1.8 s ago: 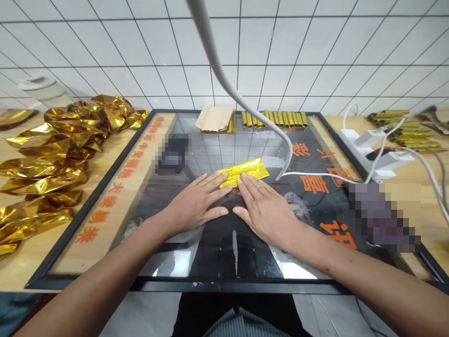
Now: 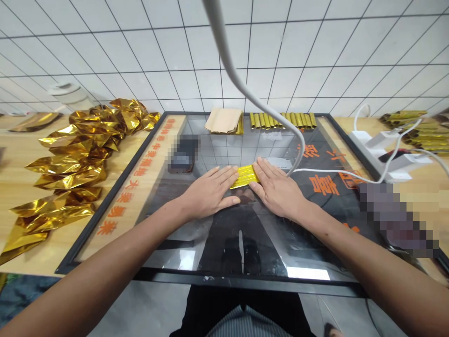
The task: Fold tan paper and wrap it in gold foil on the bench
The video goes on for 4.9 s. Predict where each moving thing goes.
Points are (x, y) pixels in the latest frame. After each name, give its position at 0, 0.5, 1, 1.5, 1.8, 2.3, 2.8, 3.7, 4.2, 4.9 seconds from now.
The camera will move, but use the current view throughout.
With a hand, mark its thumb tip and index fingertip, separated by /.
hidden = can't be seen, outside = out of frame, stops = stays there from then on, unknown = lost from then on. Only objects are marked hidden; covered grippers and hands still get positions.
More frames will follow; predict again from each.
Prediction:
folded gold foil paper: (243, 175) (244, 176) (246, 175) (251, 180) (252, 183) stops
left hand: (239, 201)/(240, 176) (238, 212)/(243, 184) (239, 187)/(241, 177) (239, 186)/(248, 187) (238, 193)/(250, 192) (249, 201)/(256, 195) (252, 206)/(255, 197) (250, 210)/(255, 197) (252, 232)/(254, 202) (263, 226)/(261, 205)
right hand: (251, 183)/(255, 165) (251, 183)/(255, 164) (255, 180)/(257, 160) (269, 171)/(268, 151) (271, 170)/(266, 156) (270, 172)/(261, 157) (265, 173)/(254, 160) (258, 179)/(247, 162) (256, 187)/(242, 171) (256, 185)/(243, 171)

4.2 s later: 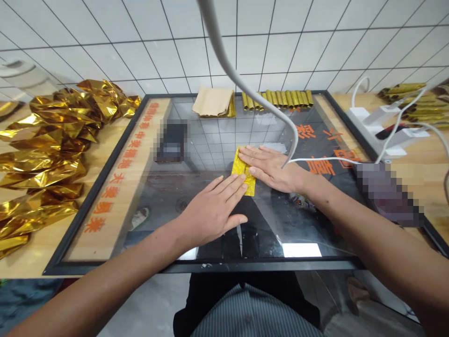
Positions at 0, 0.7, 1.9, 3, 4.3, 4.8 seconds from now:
left hand: (247, 218)/(249, 188) (259, 212)/(256, 191) (259, 218)/(257, 192) (259, 218)/(258, 194) (242, 168)/(259, 165) (233, 162)/(245, 156)
right hand: (251, 172)/(235, 157) (251, 171)/(237, 156) (256, 143)/(257, 126) (271, 160)/(254, 145) (279, 204)/(248, 202) (256, 154)/(239, 144)

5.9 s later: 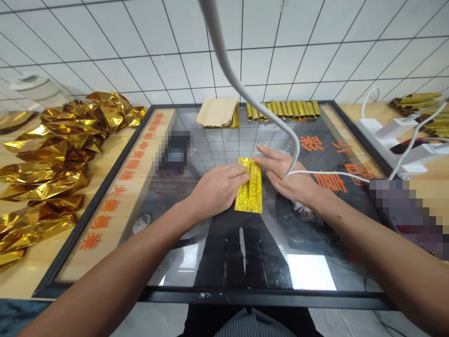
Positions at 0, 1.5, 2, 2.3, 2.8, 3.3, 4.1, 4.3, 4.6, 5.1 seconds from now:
left hand: (241, 183)/(251, 180) (231, 204)/(256, 201) (245, 237)/(258, 208) (249, 238)/(257, 209) (249, 241)/(256, 210) (250, 244)/(255, 209) (245, 221)/(254, 204) (237, 194)/(246, 185) (240, 182)/(244, 173) (240, 181)/(243, 166)

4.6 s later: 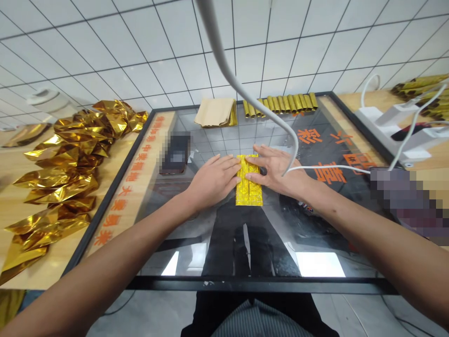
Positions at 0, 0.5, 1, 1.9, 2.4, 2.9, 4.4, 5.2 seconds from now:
left hand: (239, 177)/(243, 169) (239, 176)/(242, 162) (240, 173)/(246, 162) (238, 187)/(245, 166) (237, 190)/(243, 173) (234, 196)/(240, 179) (222, 225)/(237, 209) (235, 189)/(243, 175)

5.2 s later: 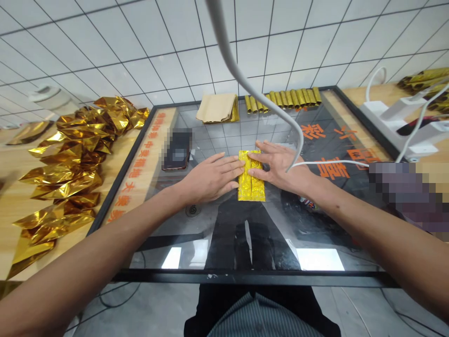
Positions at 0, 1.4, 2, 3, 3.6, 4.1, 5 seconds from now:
left hand: (237, 184)/(245, 171) (230, 189)/(241, 177) (225, 212)/(241, 202) (243, 187)/(247, 171) (242, 173)/(246, 158) (231, 191)/(244, 177) (250, 215)/(255, 198)

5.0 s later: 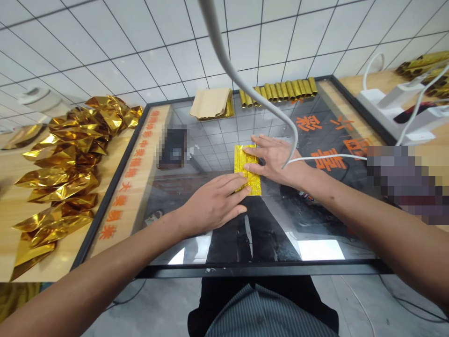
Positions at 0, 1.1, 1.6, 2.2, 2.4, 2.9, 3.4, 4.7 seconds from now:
left hand: (246, 209)/(251, 193) (249, 211)/(252, 194) (249, 210)/(252, 194) (250, 215)/(254, 198) (250, 214)/(254, 198) (249, 213)/(254, 198) (251, 216)/(255, 199) (252, 218)/(255, 198)
right hand: (247, 165)/(244, 151) (246, 151)/(248, 143) (249, 151)/(248, 138) (254, 154)/(251, 136) (253, 145)/(253, 132) (255, 139)/(254, 131) (245, 159)/(247, 132) (260, 189)/(256, 161)

